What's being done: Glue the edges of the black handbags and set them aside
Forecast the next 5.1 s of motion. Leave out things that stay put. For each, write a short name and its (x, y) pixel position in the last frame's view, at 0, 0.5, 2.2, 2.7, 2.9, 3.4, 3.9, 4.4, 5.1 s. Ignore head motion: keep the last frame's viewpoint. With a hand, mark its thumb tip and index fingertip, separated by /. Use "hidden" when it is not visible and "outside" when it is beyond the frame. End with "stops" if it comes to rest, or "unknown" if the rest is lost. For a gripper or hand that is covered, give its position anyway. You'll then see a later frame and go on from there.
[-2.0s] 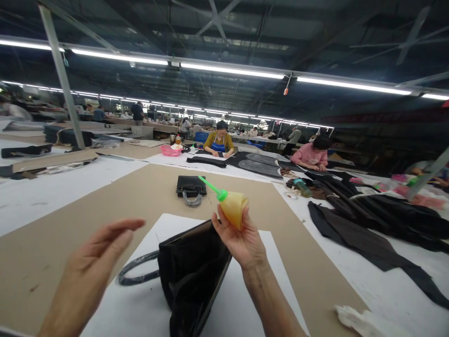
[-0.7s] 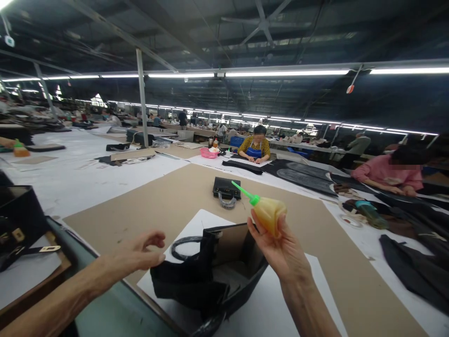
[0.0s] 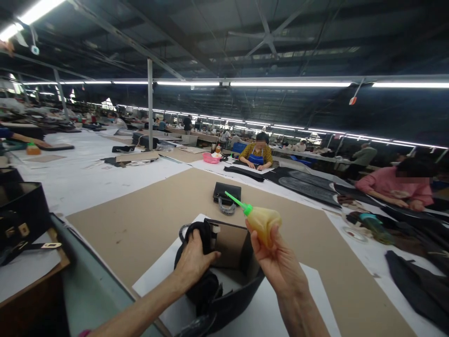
glue bottle with green nozzle: (263, 225) (262, 227) hidden (290, 283) (287, 280) (284, 278) (287, 285) (289, 288) (287, 298)
black handbag with wrapped handles: (221, 273) (228, 268) (182, 303) (185, 295) (185, 295) (186, 296) (187, 298) (186, 299) (185, 307)
left hand: (213, 250)/(201, 236) (214, 239)/(216, 235) (207, 257)/(215, 264) (207, 257)/(216, 264) (209, 258)/(217, 265) (209, 258)/(218, 266) (210, 260)/(219, 269) stops

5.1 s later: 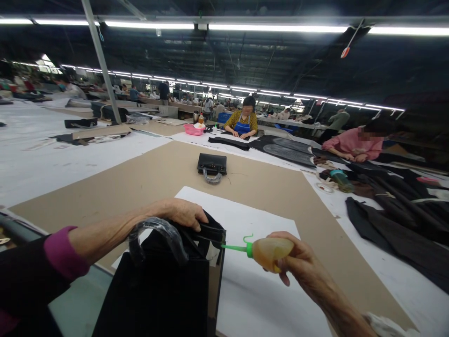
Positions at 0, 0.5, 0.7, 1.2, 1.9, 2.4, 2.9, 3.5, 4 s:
glue bottle with green nozzle: (270, 253) (268, 275) (269, 284) (267, 311) (271, 336) (277, 280) (259, 261) (256, 266) (256, 264)
black handbag with wrapped handles: (168, 278) (167, 282) (166, 284) (166, 292) (161, 304) (178, 245) (179, 257) (181, 267) (177, 273)
left hand: (196, 232)/(203, 236) (196, 231)/(205, 237) (197, 232)/(204, 237) (198, 232)/(207, 237) (192, 237)/(198, 241) (193, 213)/(213, 211) unknown
right hand: (274, 260)/(269, 240) (273, 282)/(265, 260) (275, 291)/(266, 269) (275, 317)/(262, 294) outside/(266, 318) (284, 291)/(273, 267) (261, 266)/(259, 251) (258, 274)/(254, 257) (257, 270)/(254, 254)

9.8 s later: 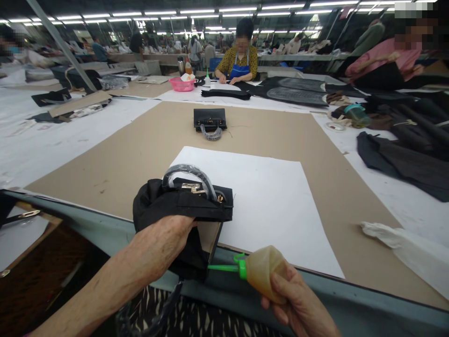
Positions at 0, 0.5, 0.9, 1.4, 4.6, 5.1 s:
glue bottle with green nozzle: (265, 273) (263, 275) (258, 231) (251, 210) (253, 122) (274, 120)
black handbag with wrapped handles: (184, 229) (183, 222) (182, 215) (184, 190) (209, 176) (213, 180)
right hand: (267, 273)/(256, 263) (264, 282)/(261, 257) (260, 234)/(258, 219) (258, 216)/(253, 202) (265, 117)/(254, 116) (288, 116)/(270, 115)

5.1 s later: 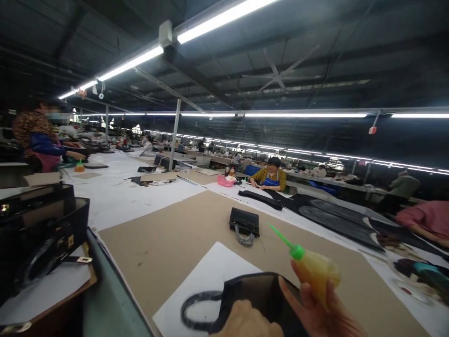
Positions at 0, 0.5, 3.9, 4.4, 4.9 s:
glue bottle with green nozzle: (316, 273) hidden hidden hidden outside
black handbag with wrapped handles: (256, 309) (252, 334) hidden (207, 335) (217, 332)

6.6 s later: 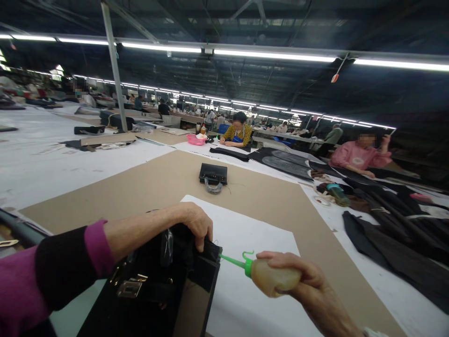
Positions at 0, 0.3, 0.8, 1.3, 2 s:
glue bottle with green nozzle: (273, 276) (273, 269) (273, 280) (268, 294) (261, 318)
black handbag with wrapped handles: hidden (159, 282) (159, 289) (159, 294) (156, 305)
right hand: (278, 279)/(274, 266) (277, 272)/(273, 260) (278, 283)/(272, 265) (273, 293)/(267, 278) (268, 313)/(258, 304)

